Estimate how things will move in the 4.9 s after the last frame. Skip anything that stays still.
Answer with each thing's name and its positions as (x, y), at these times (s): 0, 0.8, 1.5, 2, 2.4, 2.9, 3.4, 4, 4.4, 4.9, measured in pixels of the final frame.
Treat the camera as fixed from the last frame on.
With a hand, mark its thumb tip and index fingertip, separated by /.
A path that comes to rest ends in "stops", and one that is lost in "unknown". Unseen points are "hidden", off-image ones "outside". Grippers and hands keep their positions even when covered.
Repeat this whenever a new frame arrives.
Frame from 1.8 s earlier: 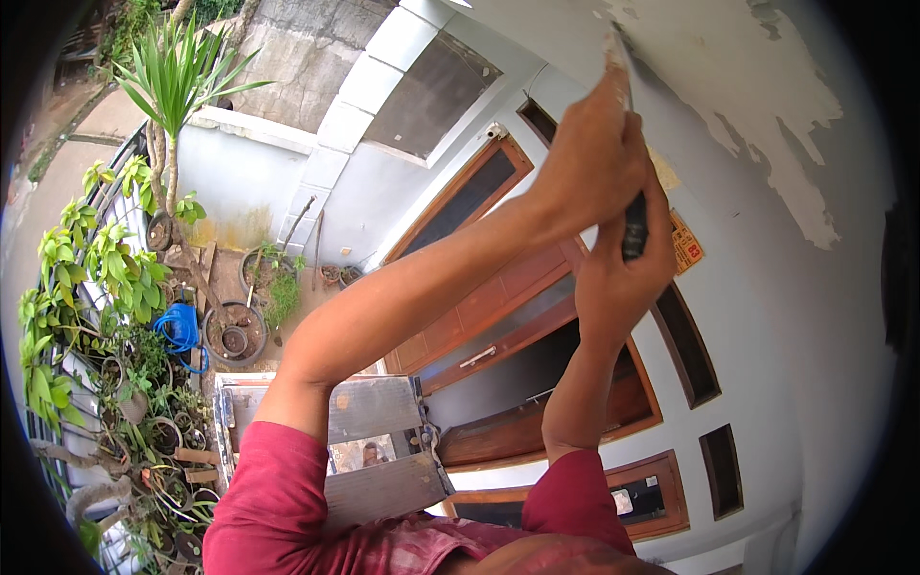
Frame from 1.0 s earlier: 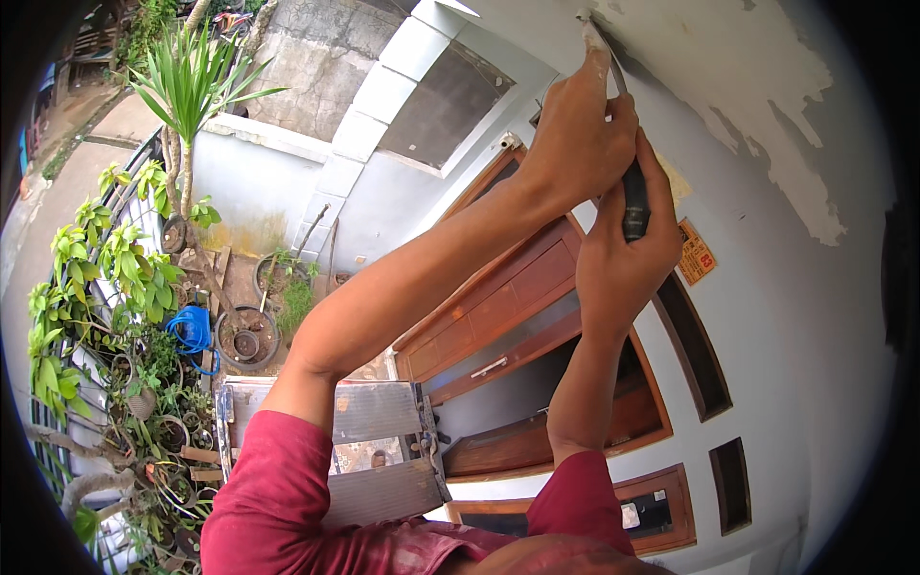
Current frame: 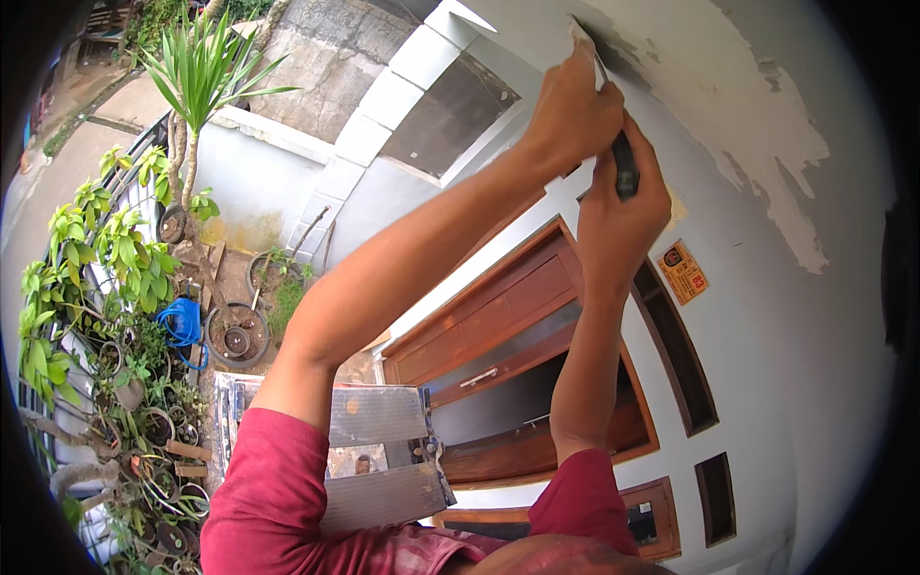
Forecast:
metal paint scraper with black handle: (611, 101) (665, 170) (637, 138) (620, 114) (571, 60) (492, 99) (641, 326) (767, 393) (791, 402) (798, 372)
left hand: (601, 80)/(587, 56) (670, 156)/(652, 98) (635, 130)/(614, 79) (619, 92)/(608, 60) (567, 47)/(558, 36) (495, 88)/(463, 47) (645, 335)/(635, 222) (764, 401)/(804, 285) (794, 399)/(825, 291) (795, 382)/(813, 276)
right hand: (604, 145)/(612, 113) (652, 239)/(673, 194) (632, 196)/(651, 161) (617, 167)/(627, 131) (578, 107)/(579, 74) (497, 138)/(504, 111) (616, 384)/(647, 327) (709, 484)/(759, 404) (765, 504)/(780, 407) (760, 452)/(786, 394)

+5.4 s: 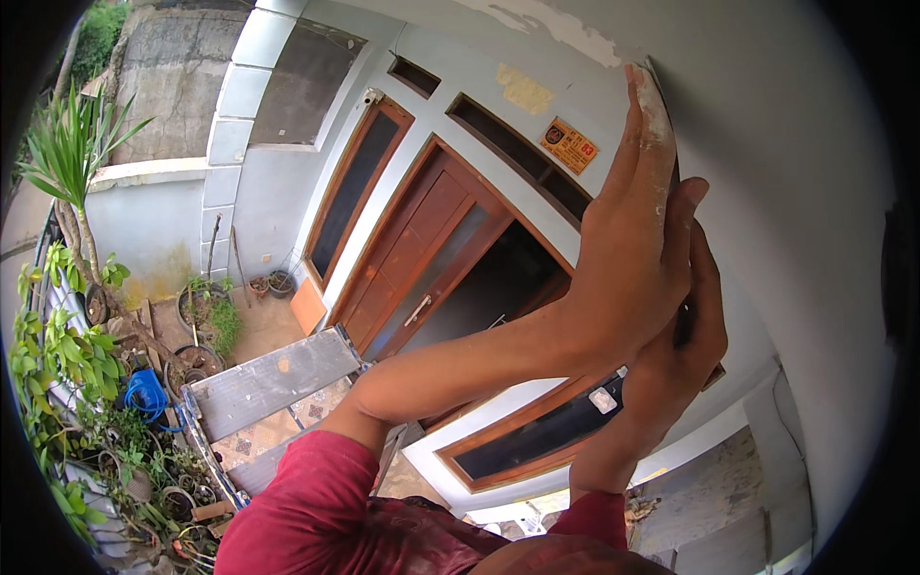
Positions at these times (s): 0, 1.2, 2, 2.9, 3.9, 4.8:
metal paint scraper with black handle: (677, 180) (674, 179) (617, 110) (656, 170) (661, 174) (593, 90)
left hand: (681, 194)/(643, 77) (675, 189)/(640, 85) (629, 113)/(574, 31) (659, 170)/(627, 58) (667, 165)/(630, 52) (582, 66)/(572, 38)
right hand: (667, 276)/(683, 217) (685, 274)/(690, 202) (647, 199)/(641, 138) (664, 267)/(664, 201) (671, 257)/(670, 194) (605, 170)/(599, 120)

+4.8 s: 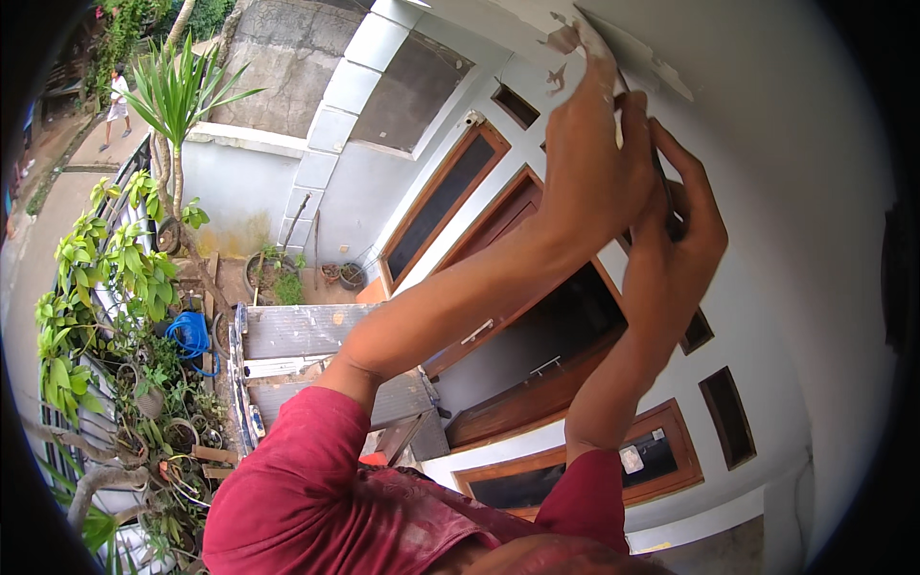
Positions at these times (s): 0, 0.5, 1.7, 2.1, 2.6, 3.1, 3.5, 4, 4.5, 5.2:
metal paint scraper with black handle: (634, 103) (545, 59) (672, 164) (651, 152) (607, 114) (630, 136) (598, 101) (591, 89) (648, 145) (653, 137)
left hand: (625, 83)/(620, 61) (544, 55)/(524, 20) (674, 156)/(668, 123) (650, 133)/(644, 108) (608, 113)/(602, 90) (626, 126)/(611, 100) (600, 98)/(585, 74) (596, 86)/(577, 67) (646, 138)/(645, 111) (650, 135)/(634, 97)
right hand: (643, 172)/(639, 130) (564, 111)/(558, 77) (689, 230)/(689, 185) (664, 209)/(663, 172) (628, 167)/(626, 133) (635, 181)/(636, 149) (614, 143)/(612, 117) (620, 153)/(618, 120) (668, 204)/(665, 167) (670, 198)/(665, 163)

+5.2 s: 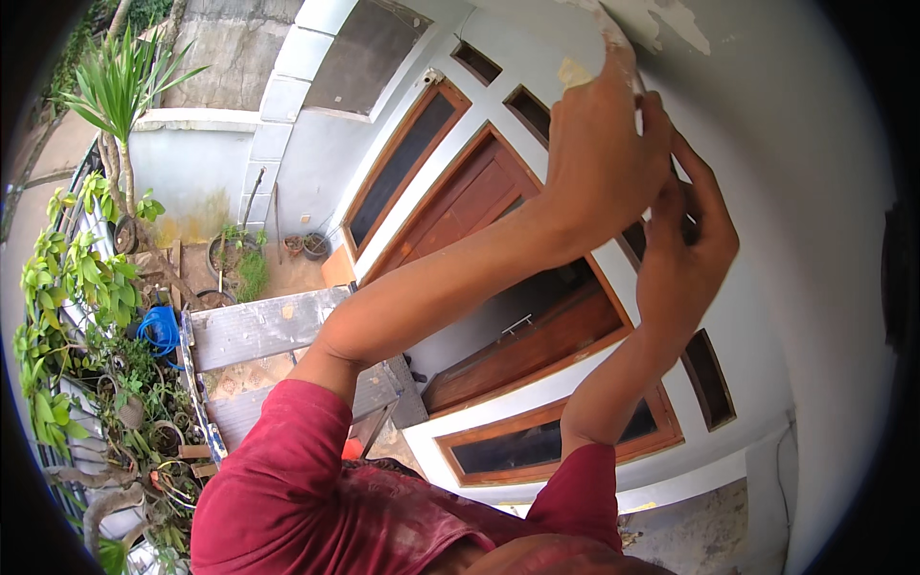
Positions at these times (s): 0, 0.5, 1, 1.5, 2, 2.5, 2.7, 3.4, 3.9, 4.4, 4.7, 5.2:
metal paint scraper with black handle: (647, 98) (640, 93) (574, 48) (553, 70) (636, 196) (679, 176) (675, 179) (673, 161) (644, 139) (637, 122) (632, 119) (594, 90)
left hand: (643, 95)/(623, 49) (629, 88)/(602, 41) (578, 41)/(558, 17) (553, 67)/(539, 27) (636, 181)/(624, 115) (686, 179)/(660, 135) (681, 168)/(652, 133) (659, 135)/(652, 124) (638, 116)/(633, 105) (628, 91)/(618, 74) (604, 107)/(612, 94) (586, 68)/(584, 50)
right hand: (666, 171)/(661, 130) (656, 157)/(649, 114) (604, 97)/(596, 60) (565, 114)/(568, 82) (620, 263)/(648, 218) (691, 258)/(691, 205) (696, 247)/(684, 203) (672, 217)/(686, 187) (641, 185)/(649, 156) (653, 170)/(652, 144) (641, 169)/(646, 140) (601, 135)/(614, 106)

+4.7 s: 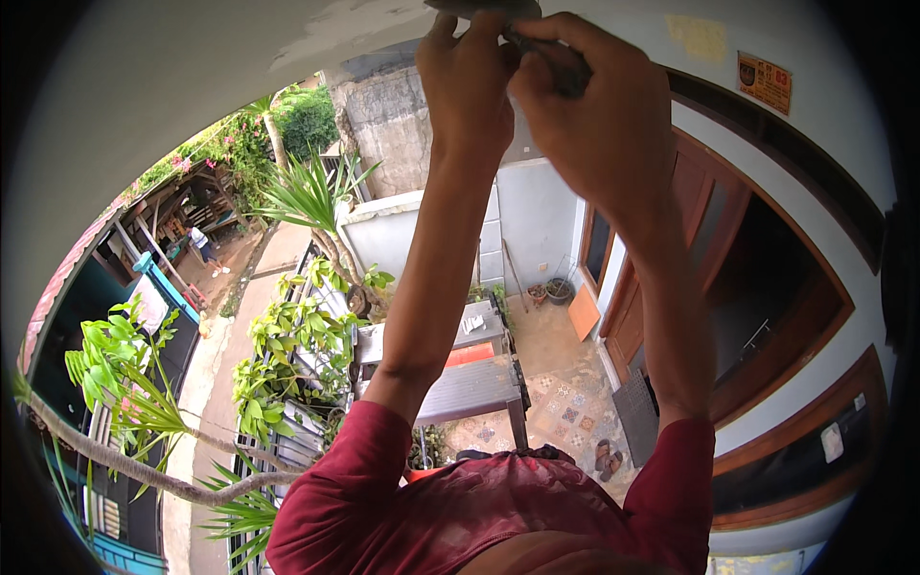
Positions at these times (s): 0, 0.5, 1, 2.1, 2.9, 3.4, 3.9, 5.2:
metal paint scraper with black handle: (515, 32) (495, 39) (504, 27) (511, 29) (498, 31) (488, 30) (461, 39) (543, 158)
left hand: (508, 43)/(511, 27) (484, 29)/(486, 16) (504, 45)/(504, 22) (511, 23)/(514, 15) (485, 29)/(498, 23) (494, 49)/(497, 36) (470, 35)/(472, 19) (538, 148)/(537, 124)
right hand: (530, 64)/(524, 37) (509, 68)/(502, 38) (524, 50)/(515, 29) (530, 62)/(530, 39) (503, 67)/(507, 52) (504, 60)/(512, 52) (464, 60)/(472, 50) (547, 219)/(555, 159)

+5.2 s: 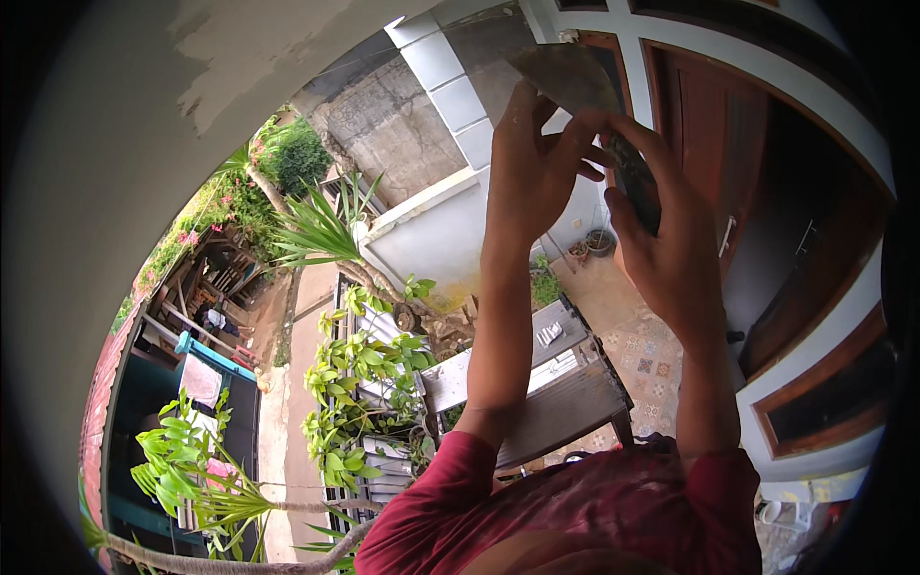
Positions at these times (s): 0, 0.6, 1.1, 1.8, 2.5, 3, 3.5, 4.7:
metal paint scraper with black handle: (598, 122) (651, 90) outside outside outside outside outside outside
left hand: (587, 111)/(571, 79) (524, 87)/(530, 68) (494, 16)/outside outside outside outside outside outside
right hand: (625, 202)/(619, 122) (684, 159)/(685, 98) (586, 18)/outside outside outside outside outside outside

